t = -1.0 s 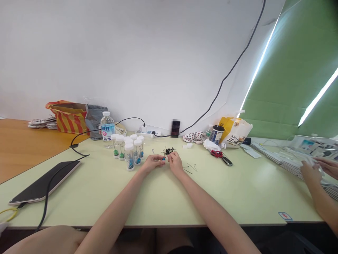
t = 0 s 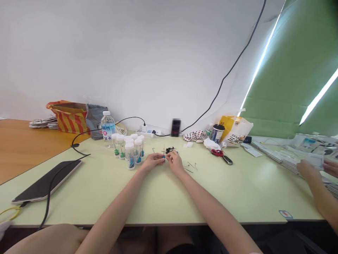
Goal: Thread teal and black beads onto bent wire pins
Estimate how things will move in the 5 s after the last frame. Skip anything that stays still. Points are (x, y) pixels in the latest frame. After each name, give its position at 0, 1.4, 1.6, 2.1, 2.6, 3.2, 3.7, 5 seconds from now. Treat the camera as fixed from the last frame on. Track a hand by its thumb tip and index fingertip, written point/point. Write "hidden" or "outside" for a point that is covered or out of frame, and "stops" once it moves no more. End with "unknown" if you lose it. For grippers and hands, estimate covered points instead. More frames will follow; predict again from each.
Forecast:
right hand: (168, 157)/(166, 158) (169, 157)/(166, 159) (168, 157)/(166, 158) (169, 156)/(168, 160) (168, 157)/(167, 159) (166, 159)/(166, 160) (165, 160)/(167, 161) (189, 156)/(188, 157)

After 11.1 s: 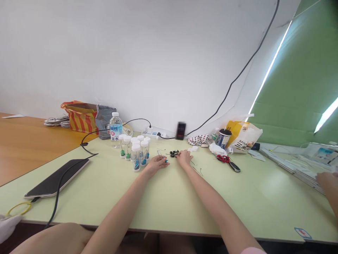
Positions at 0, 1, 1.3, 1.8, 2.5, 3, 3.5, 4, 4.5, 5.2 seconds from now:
right hand: (178, 155)/(178, 156) (169, 163)/(171, 163) (169, 166)/(172, 164) (169, 166)/(171, 164) (173, 160)/(172, 162) (172, 160)/(169, 164) (171, 162)/(170, 161) (169, 165)/(169, 163) stops

